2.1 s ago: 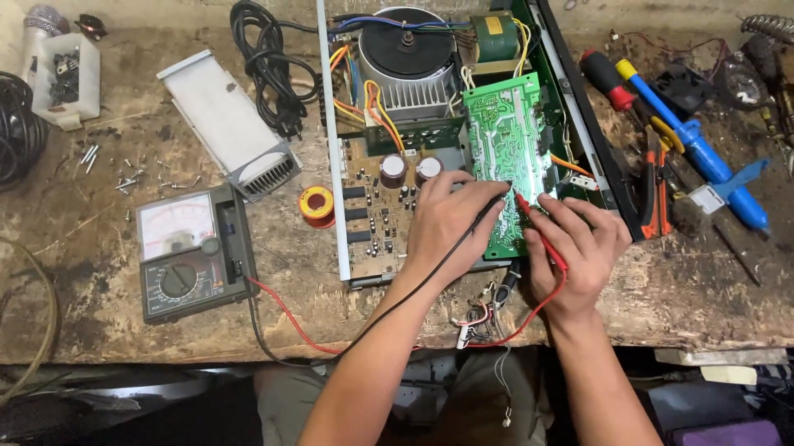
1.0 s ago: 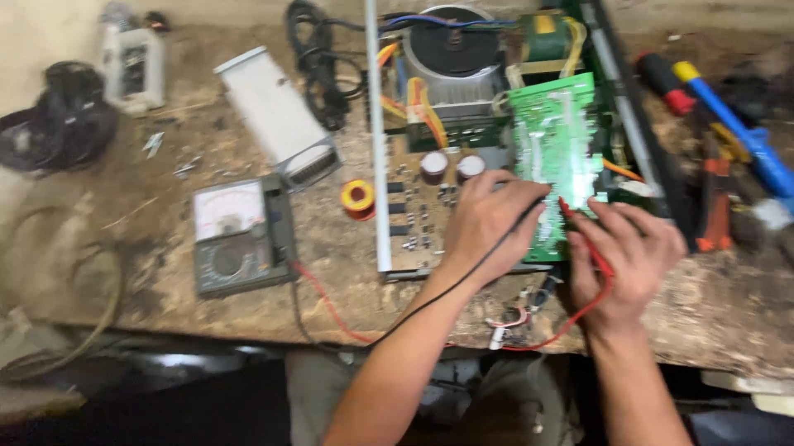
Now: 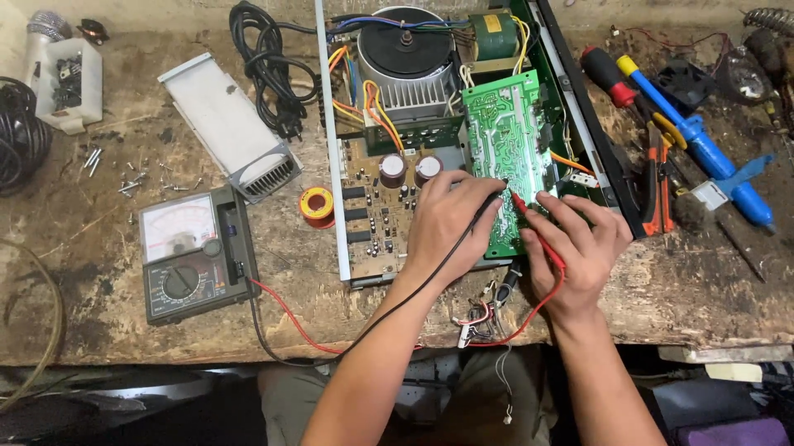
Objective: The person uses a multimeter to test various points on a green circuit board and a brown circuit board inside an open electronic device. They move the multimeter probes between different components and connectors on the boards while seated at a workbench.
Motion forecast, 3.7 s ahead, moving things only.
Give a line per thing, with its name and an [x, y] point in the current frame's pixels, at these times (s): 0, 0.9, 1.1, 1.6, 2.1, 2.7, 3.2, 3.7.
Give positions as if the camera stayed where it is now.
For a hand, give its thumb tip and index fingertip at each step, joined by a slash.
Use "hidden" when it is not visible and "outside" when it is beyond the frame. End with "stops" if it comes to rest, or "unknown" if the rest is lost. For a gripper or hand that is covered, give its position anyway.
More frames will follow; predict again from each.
red multimeter probe: [537, 230] [540, 233] [551, 240] [562, 257] [556, 255] [555, 255] [557, 261] [567, 272]
black multimeter probe: [484, 207] [485, 208] [483, 200] [484, 200] [494, 222] [507, 222] [506, 222] [503, 228]
left hand: [497, 201]/[503, 187] [498, 200]/[502, 187] [496, 196]/[499, 183] [499, 197]/[497, 186] [513, 214]/[516, 206] [522, 220]/[527, 205] [521, 220]/[525, 207] [519, 227]/[524, 216]
right hand: [521, 225]/[526, 213] [526, 227]/[529, 216] [540, 231]/[538, 224] [556, 248]/[551, 243] [543, 243]/[545, 238] [542, 243]/[541, 236] [547, 249]/[544, 245] [557, 259]/[553, 255]

